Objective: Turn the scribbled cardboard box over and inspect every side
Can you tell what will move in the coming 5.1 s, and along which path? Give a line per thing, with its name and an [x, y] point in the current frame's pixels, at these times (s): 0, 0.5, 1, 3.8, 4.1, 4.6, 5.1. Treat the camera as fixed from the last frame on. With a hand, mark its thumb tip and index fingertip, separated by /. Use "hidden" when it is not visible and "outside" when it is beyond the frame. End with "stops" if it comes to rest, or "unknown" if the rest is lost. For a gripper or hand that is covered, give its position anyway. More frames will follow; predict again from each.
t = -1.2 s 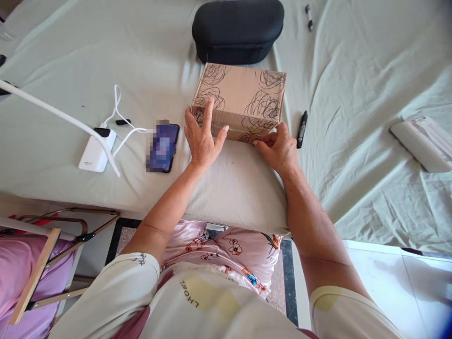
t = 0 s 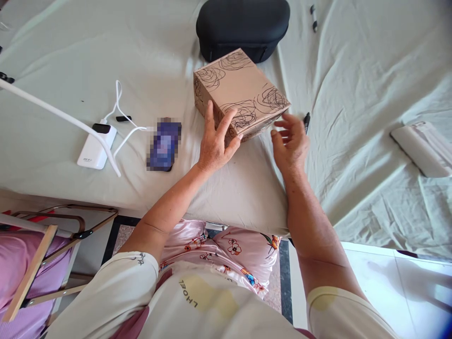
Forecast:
scribbled cardboard box: [239, 94] [244, 92] [245, 96] [252, 96] [254, 97] [263, 94] [264, 96]
left hand: [238, 137]/[233, 110] [238, 136]/[239, 114] [235, 135]/[240, 113] [223, 129]/[204, 99] [219, 135]/[210, 110] [211, 119]/[204, 101] [220, 123]/[211, 92]
right hand: [271, 130]/[279, 114] [231, 157]/[235, 125] [272, 131]/[293, 98] [267, 137]/[292, 106] [268, 136]/[286, 109] [305, 129]/[324, 100] [304, 129]/[314, 106]

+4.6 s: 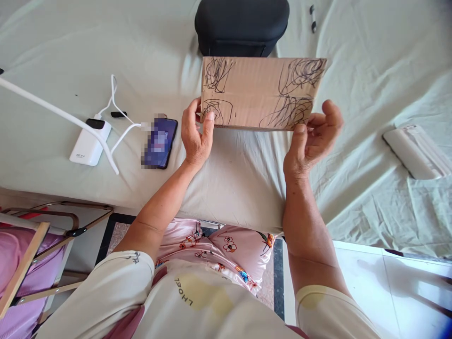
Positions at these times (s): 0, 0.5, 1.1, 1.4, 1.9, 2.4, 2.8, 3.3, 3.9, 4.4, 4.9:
scribbled cardboard box: [260, 92] [261, 94] [260, 105] [262, 100] [259, 103] [254, 99] [252, 98] [256, 92] [249, 102] [241, 103] [243, 96]
left hand: [208, 117]/[201, 98] [217, 121]/[208, 89] [233, 123]/[235, 105] [244, 128]/[248, 109] [237, 130]/[243, 108] [223, 119]/[205, 83] [221, 125]/[203, 105] [215, 120]/[201, 101] [218, 121]/[202, 96] [226, 121]/[214, 98] [242, 139]/[236, 110]
right hand: [300, 129]/[320, 101] [300, 129]/[310, 106] [265, 133]/[281, 103] [240, 138]/[247, 110] [272, 128]/[284, 101] unknown

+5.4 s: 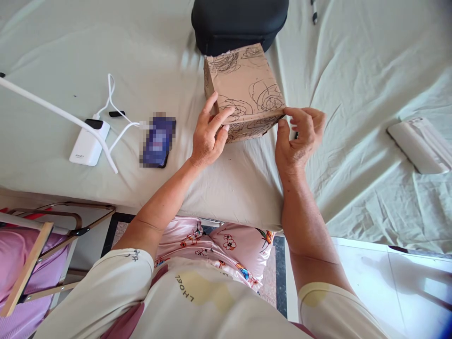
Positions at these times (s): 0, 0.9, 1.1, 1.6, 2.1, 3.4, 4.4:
scribbled cardboard box: [244, 92] [244, 93] [247, 94] [251, 103] [248, 99] [258, 91] [254, 99]
left hand: [225, 126]/[231, 110] [243, 136]/[232, 112] [247, 142]/[233, 114] [232, 138]/[234, 123] [215, 123]/[220, 110] [220, 115]/[206, 101] [213, 134]/[207, 121]
right hand: [283, 122]/[282, 110] [253, 138]/[251, 120] [246, 143]/[241, 126] [281, 121]/[291, 100] [274, 126]/[277, 121] [296, 122]/[303, 112] [260, 141]/[269, 135]

